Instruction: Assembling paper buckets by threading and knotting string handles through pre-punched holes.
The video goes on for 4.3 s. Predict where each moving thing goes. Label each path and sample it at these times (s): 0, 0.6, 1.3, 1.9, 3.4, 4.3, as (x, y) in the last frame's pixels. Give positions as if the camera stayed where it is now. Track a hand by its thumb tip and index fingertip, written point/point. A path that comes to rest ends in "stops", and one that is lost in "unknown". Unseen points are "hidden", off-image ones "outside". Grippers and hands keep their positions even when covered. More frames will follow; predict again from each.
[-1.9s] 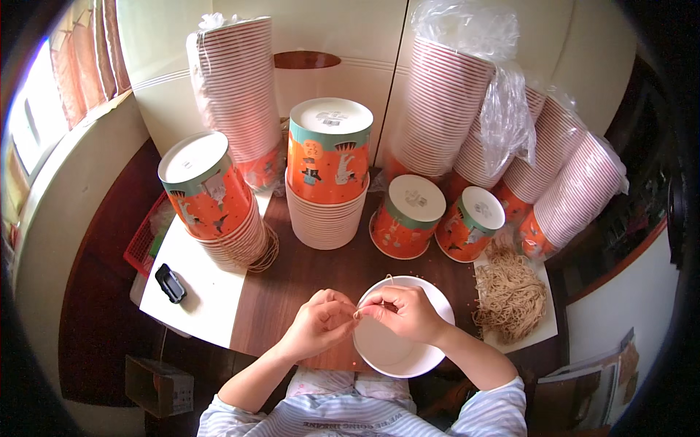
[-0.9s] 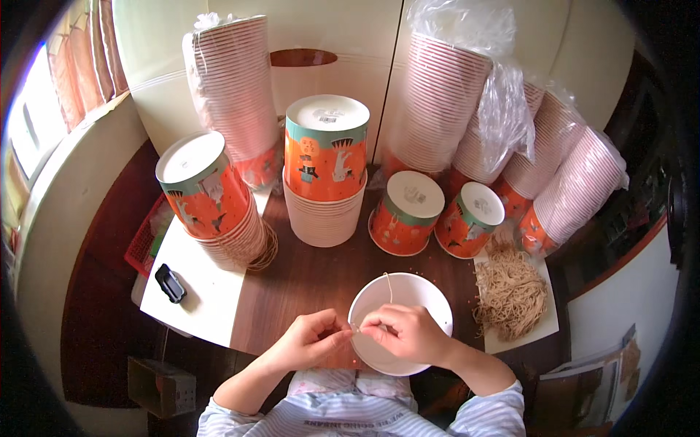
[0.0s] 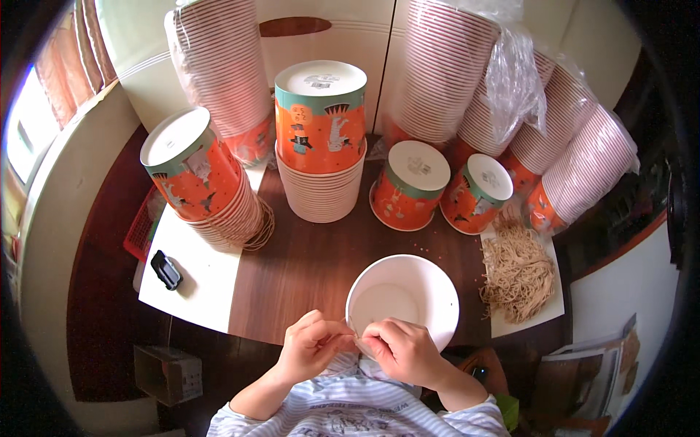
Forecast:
orange paper bucket with white interior: (401, 305) (393, 319) (409, 272) (405, 272) (412, 268) (406, 278)
tan string handle: (357, 336) (342, 359) (373, 328) (367, 327) (384, 335) (430, 348)
left hand: (350, 339)/(349, 332) (325, 344)/(324, 334) (358, 346)/(360, 338) (364, 341)/(364, 341) (379, 320)/(376, 310) (366, 329)/(375, 317)
right hand: (367, 339)/(373, 337) (353, 398)/(346, 391) (364, 362)/(362, 355) (361, 363)/(357, 356) (370, 372)/(375, 372) (436, 372)/(427, 378)

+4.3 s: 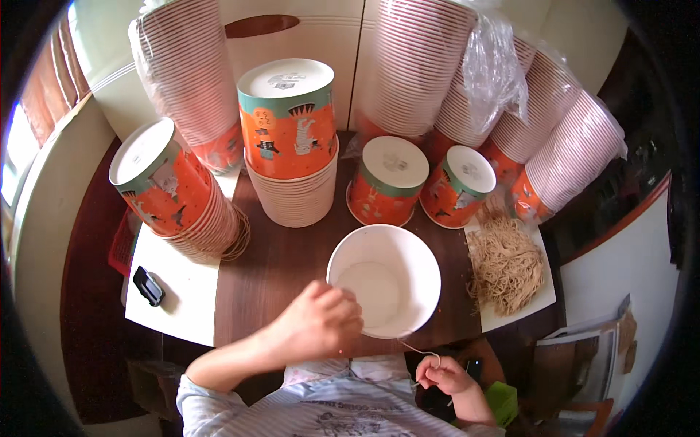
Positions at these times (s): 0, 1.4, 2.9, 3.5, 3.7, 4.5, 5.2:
orange paper bucket with white interior: (384, 281) (373, 290) (367, 293) (369, 293) stops
tan string handle: (416, 350) (394, 287) (378, 281) (378, 281) (380, 281) (373, 281) (371, 268)
left hand: (346, 336)/(354, 323) (329, 331)/(334, 312) (306, 328)/(306, 314) (309, 323)/(307, 317) (298, 322)/(298, 318) (322, 289)/(325, 288) (334, 311)/(326, 285)
right hand: (425, 372)/(417, 378) (347, 317)/(343, 305) (327, 318)/(322, 312) (326, 317)/(322, 312) (326, 315)/(324, 308) (335, 300)/(327, 272) (348, 291)/(338, 280)

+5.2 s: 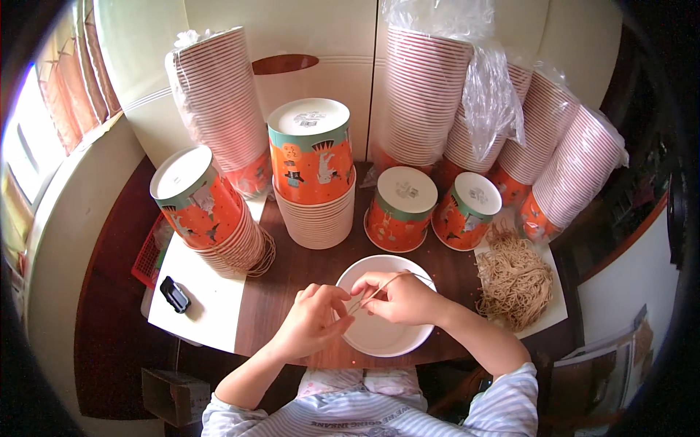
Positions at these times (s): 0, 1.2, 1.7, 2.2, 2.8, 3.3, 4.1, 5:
tan string handle: (385, 283) (380, 296) (404, 302) (408, 300) stops
left hand: (351, 321)/(345, 297) (340, 310)/(346, 314) (334, 328)/(330, 319) (332, 320)/(333, 303) (332, 319)/(336, 298) (326, 322)/(323, 307) (337, 326)/(335, 317) (335, 328)/(336, 319)
right hand: (364, 303)/(356, 293) (364, 333)/(359, 322) (340, 335)/(341, 311) (345, 325)/(337, 314) (345, 325)/(346, 320) (348, 325)/(354, 312) stops

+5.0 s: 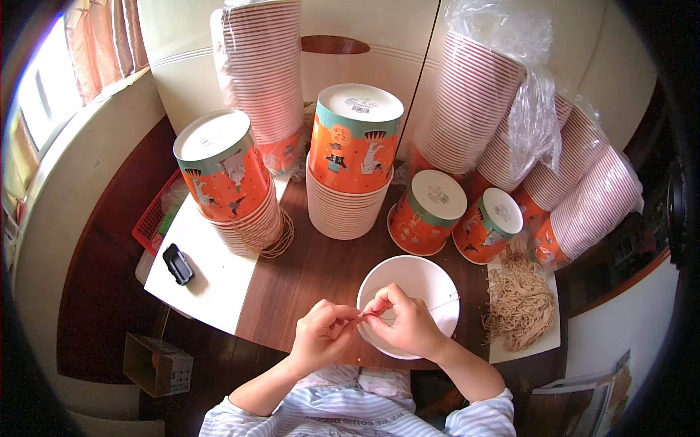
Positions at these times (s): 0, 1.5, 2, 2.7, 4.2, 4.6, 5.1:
orange paper bucket with white interior: (409, 306) (403, 306) (403, 308) (403, 307) (397, 306) (394, 289) (392, 283)
tan string handle: (434, 307) (433, 306) (434, 307) (433, 307) (351, 342) (362, 336) (369, 337)
left hand: (352, 324)/(355, 314) (346, 325)/(348, 308) (356, 329)/(352, 321) (343, 316)/(338, 316) (328, 327)/(331, 327) (357, 347)/(360, 342) (355, 325)/(355, 328)
right hand: (366, 319)/(377, 307) (361, 331)/(361, 324) (366, 321)/(367, 316) (368, 323)/(368, 319) (363, 374)/(355, 366) (370, 354)/(372, 353) (384, 348)/(385, 352)

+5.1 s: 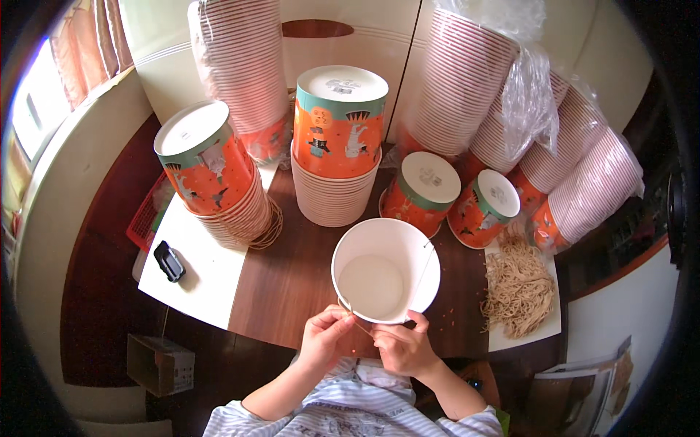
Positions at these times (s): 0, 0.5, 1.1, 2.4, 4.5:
orange paper bucket with white interior: (385, 271) (393, 271) (390, 271) (400, 267) (214, 147)
tan string handle: (363, 328) (375, 328) (369, 330) (371, 315) hidden
left hand: (348, 316)/(348, 319) (367, 322)/(370, 325) (359, 321)/(363, 323) (364, 306)/(360, 307) (177, 128)/(188, 130)
right hand: (379, 339)/(380, 343) (386, 345)/(389, 326) (382, 342)/(383, 344) (372, 331)/(376, 327) (216, 164)/(250, 120)

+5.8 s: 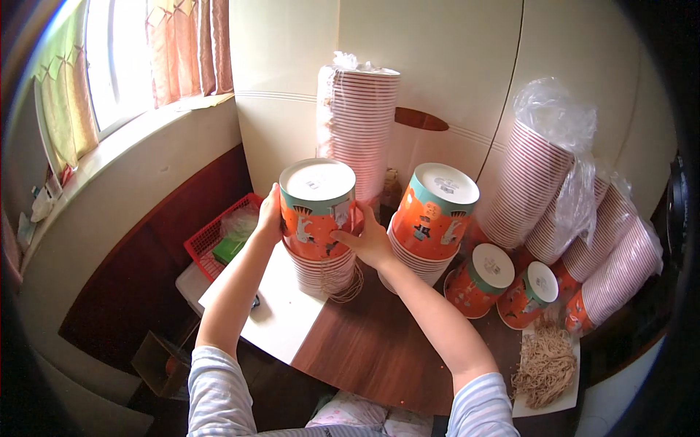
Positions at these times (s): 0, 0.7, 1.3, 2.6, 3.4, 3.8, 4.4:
orange paper bucket with teal band: (434, 211) (436, 212) (438, 200) (581, 208) (540, 259) stops
orange paper bucket with teal band: hidden hidden (420, 247) (523, 255) (457, 306) (460, 308) (490, 332)
orange paper bucket with teal band: hidden hidden (423, 261) (460, 293) (396, 319) (397, 320) (374, 313)
left hand: (276, 182)/(293, 187) (319, 189)/(318, 181) (355, 238)/(352, 209) (409, 284)/(418, 280) (352, 327)/(360, 324) (353, 327)/(360, 324) (327, 326)/(336, 324)
right hand: (333, 235)/(362, 201) (426, 222)/(439, 194) (454, 195)/(467, 191) (623, 225)/(623, 223) (554, 264)/(560, 263) (491, 313)/(507, 298) (517, 351)/(525, 351)

